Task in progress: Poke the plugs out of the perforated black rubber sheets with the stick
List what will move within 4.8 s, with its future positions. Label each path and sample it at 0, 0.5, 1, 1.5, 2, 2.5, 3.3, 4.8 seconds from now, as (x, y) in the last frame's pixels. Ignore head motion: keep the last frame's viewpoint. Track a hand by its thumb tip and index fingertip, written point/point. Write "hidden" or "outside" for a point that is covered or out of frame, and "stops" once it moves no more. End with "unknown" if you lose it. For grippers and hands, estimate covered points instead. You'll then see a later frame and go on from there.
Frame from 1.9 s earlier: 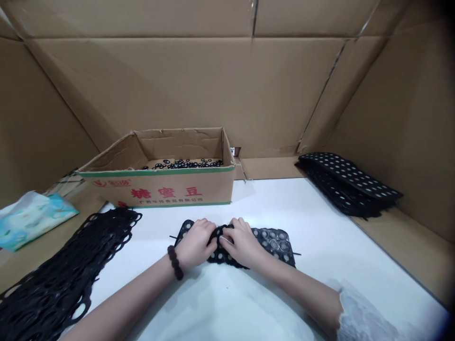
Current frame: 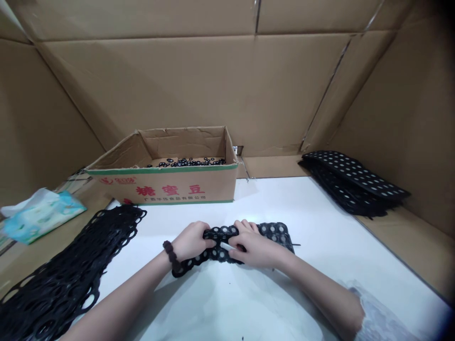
perforated black rubber sheet: (230, 243) (231, 243) (231, 234) (228, 232) (227, 234) (227, 235) (227, 235) (227, 247)
white stick: (230, 248) (229, 248) (232, 236) (237, 256) (237, 257) (223, 247) (219, 243) (248, 251)
left hand: (213, 241)/(208, 243) (214, 240)/(209, 244) (214, 229)/(212, 230) (209, 239)/(208, 237) (208, 239)/(204, 241) (209, 241)/(209, 245) (211, 243)/(210, 247) (222, 230)/(217, 234)
right hand: (232, 251)/(245, 256) (232, 249)/(243, 257) (232, 239)/(243, 245) (227, 249)/(238, 252) (224, 249)/(237, 255) (225, 248)/(238, 255) (223, 238)/(228, 245) (234, 239)/(247, 245)

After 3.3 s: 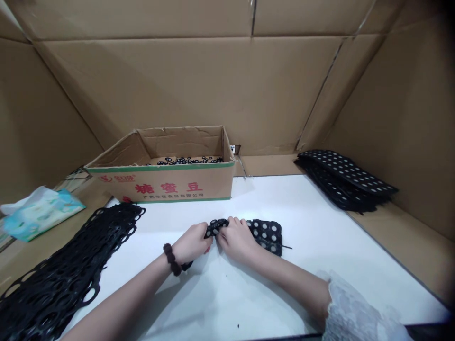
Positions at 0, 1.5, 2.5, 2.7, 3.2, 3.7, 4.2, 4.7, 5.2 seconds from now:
perforated black rubber sheet: (225, 230) (224, 241) (224, 242) (224, 241) (224, 240) (225, 238) (225, 240) (224, 236) (226, 229)
white stick: (217, 238) (244, 245) (245, 252) (247, 252) (243, 254) (248, 254) (249, 252) (239, 245) (230, 239)
left hand: (209, 238)/(208, 241) (220, 225)/(214, 229) (220, 231)/(213, 228) (219, 235)/(211, 230) (221, 235)/(213, 236) (220, 229)/(214, 230) (218, 238)/(212, 241) (222, 233)/(219, 241) (219, 226)/(212, 232)
right hand: (220, 233)/(225, 240) (231, 233)/(244, 239) (230, 240)/(244, 244) (231, 241)/(244, 245) (226, 231)/(236, 243) (232, 246)/(247, 250) (230, 243)/(246, 247) (226, 230)/(235, 243) (228, 236)/(241, 245)

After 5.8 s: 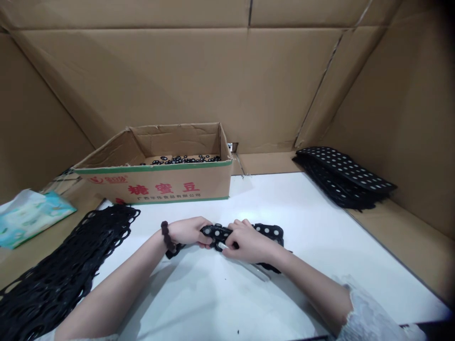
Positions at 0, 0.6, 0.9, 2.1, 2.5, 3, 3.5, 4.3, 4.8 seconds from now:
white stick: (244, 262) (243, 261) (221, 243) (223, 242) (230, 227) (230, 223) (229, 225) (227, 224) (231, 228)
left hand: (212, 243)/(214, 244) (210, 244)/(218, 245) (207, 243)/(212, 245) (210, 236)/(205, 241) (210, 235)/(202, 238) (213, 226)/(214, 215) (219, 221)/(215, 226) stops
right hand: (226, 251)/(241, 255) (224, 249)/(236, 258) (223, 241)/(232, 253) (221, 246)/(236, 250) (230, 231)/(245, 237) (230, 225)/(245, 233) (229, 225)/(242, 236) (229, 225)/(233, 226) (235, 232)/(236, 237)

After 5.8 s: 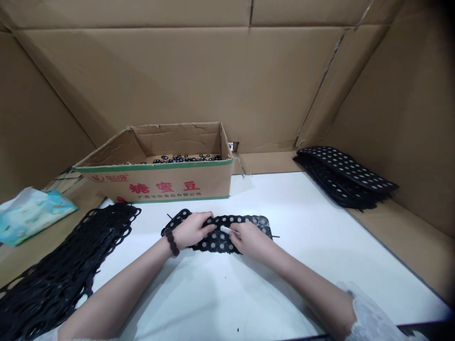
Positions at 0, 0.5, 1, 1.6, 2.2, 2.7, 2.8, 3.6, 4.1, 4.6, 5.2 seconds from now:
white stick: (227, 230) (227, 229) (224, 230) (226, 232) (227, 240) (224, 238) (224, 238) (223, 236) (223, 240) (220, 244) (219, 243)
left hand: (215, 224)/(212, 228) (215, 225)/(213, 228) (216, 230)/(213, 235) (213, 224)/(209, 228) (214, 237)/(211, 240) (213, 234)/(210, 242) (213, 235)/(210, 242) (215, 233)/(211, 241) (211, 231)/(206, 237) (206, 244)/(200, 245) (210, 242)/(208, 247)
right hand: (233, 231)/(237, 243) (232, 230)/(238, 241) (231, 232)/(232, 237) (232, 233)/(235, 243) (235, 241)/(240, 251) (231, 237)/(235, 246) (230, 238)/(234, 246) (229, 237)/(232, 246) (228, 238)/(232, 250) (228, 243)/(232, 254) (225, 241)/(230, 252)

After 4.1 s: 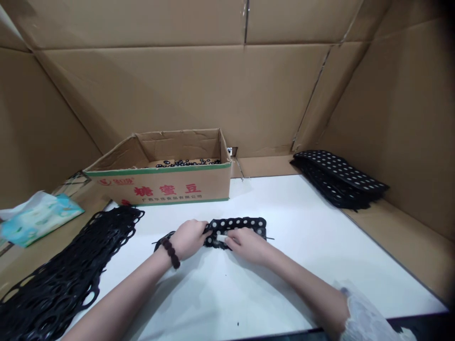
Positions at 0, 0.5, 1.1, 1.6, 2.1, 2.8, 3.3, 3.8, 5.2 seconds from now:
white stick: (223, 239) (221, 242) (220, 242) (219, 243) (224, 218) (228, 226) (224, 226) (225, 233) (224, 237)
left hand: (212, 230)/(207, 237) (207, 242)/(201, 244) (211, 241)/(209, 246) (208, 242)/(204, 248) (212, 220)/(201, 224) (220, 225)/(211, 232) (224, 229)/(217, 237) (218, 234)/(210, 234) (214, 237)/(204, 238)
right hand: (228, 237)/(232, 249) (228, 242)/(232, 252) (225, 240)/(230, 250) (224, 241)/(229, 252) (228, 216)/(232, 228) (232, 224)/(236, 235) (228, 223)/(230, 232) (228, 231)/(237, 243) (227, 235)/(234, 243)

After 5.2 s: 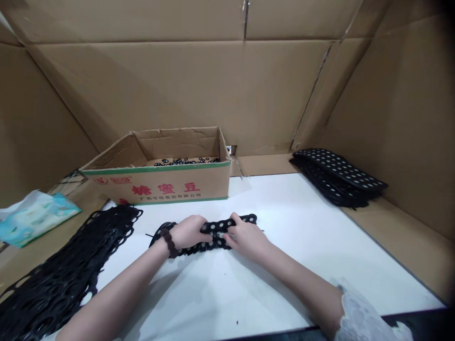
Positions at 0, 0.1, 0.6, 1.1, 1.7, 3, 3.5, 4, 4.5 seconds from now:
perforated black rubber sheet: (208, 236) (208, 236) (208, 238) (208, 238) (210, 238) (202, 228) stops
white stick: (223, 236) (222, 236) (220, 237) (221, 238) (220, 234) (230, 215) (231, 218) (231, 217) (226, 221)
left hand: (213, 236)/(204, 237) (212, 236)/(204, 238) (213, 236)/(205, 241) (212, 236)/(210, 239) (215, 234)/(209, 237) (207, 236)/(203, 240) stops
right hand: (226, 234)/(234, 242) (225, 236)/(232, 243) (222, 235)/(230, 244) (223, 235)/(232, 245) (222, 231)/(228, 238) (224, 208)/(217, 221) (219, 220)/(224, 226) (220, 217)/(223, 226) (217, 223)/(222, 230)

